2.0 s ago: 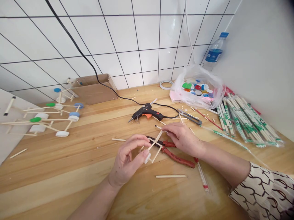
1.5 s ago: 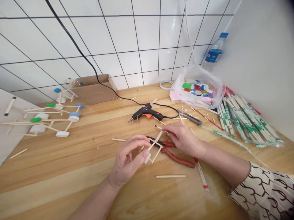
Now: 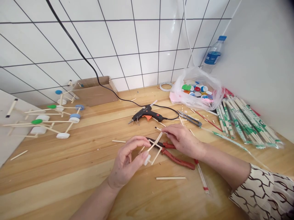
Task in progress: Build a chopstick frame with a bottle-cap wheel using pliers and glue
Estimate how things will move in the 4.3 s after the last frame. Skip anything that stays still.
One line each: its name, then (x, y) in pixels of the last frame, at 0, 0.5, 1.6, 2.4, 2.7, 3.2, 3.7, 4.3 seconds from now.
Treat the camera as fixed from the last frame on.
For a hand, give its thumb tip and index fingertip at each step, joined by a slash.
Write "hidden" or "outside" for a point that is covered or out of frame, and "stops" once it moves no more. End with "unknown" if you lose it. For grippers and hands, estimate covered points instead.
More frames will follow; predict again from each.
chopstick frame with white bottle-cap wheel: (153, 150) (153, 151) (149, 158) stops
short cut chopstick piece: (171, 178) (171, 178) (171, 178) (166, 180) (166, 182) (172, 165) (167, 137) (157, 133)
left hand: (147, 151)/(151, 148) (147, 151)/(151, 146) (143, 143)/(144, 141) (146, 147)/(146, 144) stops
right hand: (168, 134)/(160, 133) (168, 134)/(161, 133) (180, 134)/(175, 134) (172, 180)/(175, 183) (173, 178)/(174, 182) (180, 169)/(180, 172) (164, 140)/(164, 140) (155, 135)/(154, 135)

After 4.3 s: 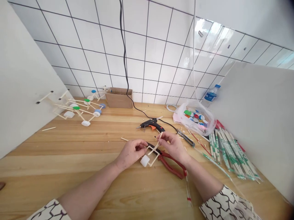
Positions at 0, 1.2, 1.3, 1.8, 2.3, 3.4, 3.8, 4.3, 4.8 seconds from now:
short cut chopstick piece: (159, 139) (163, 136) (163, 137) (164, 139) (165, 142) (163, 144) (163, 147) (158, 144) (156, 137)
left hand: (149, 149)/(149, 148) (148, 146)/(148, 147) (147, 145)/(147, 147) (154, 149)/(155, 154) (154, 154)/(157, 160) (155, 155)/(151, 161) (153, 152)/(153, 159) (149, 146)/(151, 148) (158, 138)/(159, 140)
right hand: (158, 140)/(157, 140) (163, 134)/(162, 134) (164, 134)/(162, 134) (165, 138)/(163, 137) (166, 140)/(164, 138) (163, 143)/(163, 146) (164, 147)/(163, 147) (166, 141)/(167, 143) (161, 141)/(161, 144)

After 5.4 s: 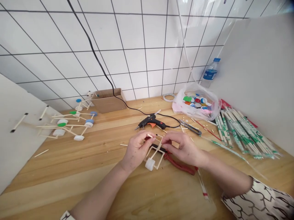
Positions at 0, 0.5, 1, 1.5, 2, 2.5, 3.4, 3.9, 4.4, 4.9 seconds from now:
chopstick frame with white bottle-cap wheel: (155, 157) (151, 157) (123, 169) (122, 175) (129, 172) (128, 173) (127, 171) (128, 171) (132, 169) (134, 169)
short cut chopstick piece: (152, 137) (143, 134) hidden hidden hidden hidden hidden hidden hidden hidden
left hand: (153, 138)/(155, 140) (144, 137)/(140, 144) (145, 144)/(148, 146) (153, 147)/(156, 148) (154, 147)/(159, 149) (157, 147)/(158, 151) (158, 147)/(158, 150) (159, 147)/(157, 150) (160, 149)/(159, 150) (161, 147)/(160, 150)
right hand: (164, 144)/(162, 147) (152, 167)/(149, 162) (149, 161)/(145, 162) (155, 156)/(150, 157) (158, 153)/(156, 151) (156, 152)/(154, 151) (156, 151)/(154, 151) stops

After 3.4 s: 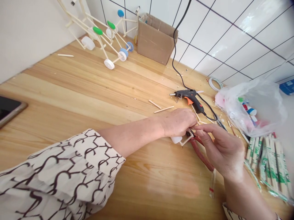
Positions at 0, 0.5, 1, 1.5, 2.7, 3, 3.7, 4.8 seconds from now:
chopstick frame with white bottle-cap wheel: (183, 137) (185, 138) (191, 140) (194, 141) (194, 137) (188, 135) stops
short cut chopstick piece: hidden hidden hidden hidden (192, 131) (187, 127) (188, 129) (189, 126)
right hand: (198, 132)/(194, 131) (199, 132)/(194, 130) (199, 133)/(195, 132) (201, 131)/(195, 132) (202, 132)/(200, 127) (196, 129)/(193, 129) (191, 127)/(188, 130) (192, 128)/(188, 130)

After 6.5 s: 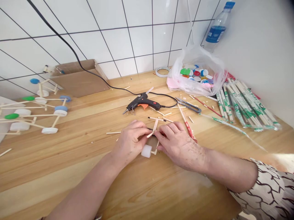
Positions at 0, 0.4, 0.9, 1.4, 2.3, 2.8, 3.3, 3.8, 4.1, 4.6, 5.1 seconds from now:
short cut chopstick piece: (118, 140) (118, 140) (118, 140) (118, 140) (118, 140) (118, 140) (118, 140) (118, 140) (118, 140) (130, 118) (157, 141)
left hand: (149, 133)/(155, 135) (151, 133)/(155, 136) (152, 133)/(154, 135) (152, 133)/(154, 137) (153, 134)/(154, 137) (153, 135)/(154, 136) (145, 135)/(147, 133) (115, 134)/(113, 137) (121, 130)/(120, 132) (127, 123)/(125, 127) (147, 141)/(148, 146)
right hand: (157, 146)/(156, 135) (155, 147)/(155, 136) (157, 144)/(156, 136) (157, 145)/(156, 136) (165, 138)/(162, 140) (164, 139)/(161, 141) (164, 137)/(161, 139) (167, 133)/(163, 134) (166, 132)/(165, 134) (167, 132)/(164, 134) (177, 136)/(168, 127)

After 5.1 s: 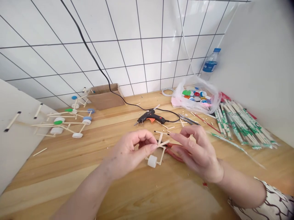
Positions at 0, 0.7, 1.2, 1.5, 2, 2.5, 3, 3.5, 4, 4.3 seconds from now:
short cut chopstick piece: (162, 144) (162, 142) (163, 135) (162, 135) (161, 136) (161, 126) hidden hidden hidden hidden
left hand: (155, 145)/(156, 149) (163, 144)/(163, 144) (149, 137)/(157, 131) (149, 138)/(158, 133) (150, 140)/(159, 134) (158, 156)/(163, 134) (162, 166)/(164, 136) (163, 166)/(163, 135) (161, 163)/(157, 134) (162, 165)/(160, 136)
right hand: (177, 144)/(170, 135) (163, 145)/(161, 149) (160, 139)/(160, 144) (159, 139)/(157, 142) (158, 139)/(158, 144) (159, 139)/(158, 143) (159, 139)/(159, 145) (159, 139)/(158, 145) (159, 139)/(161, 146) (158, 139)/(161, 146)

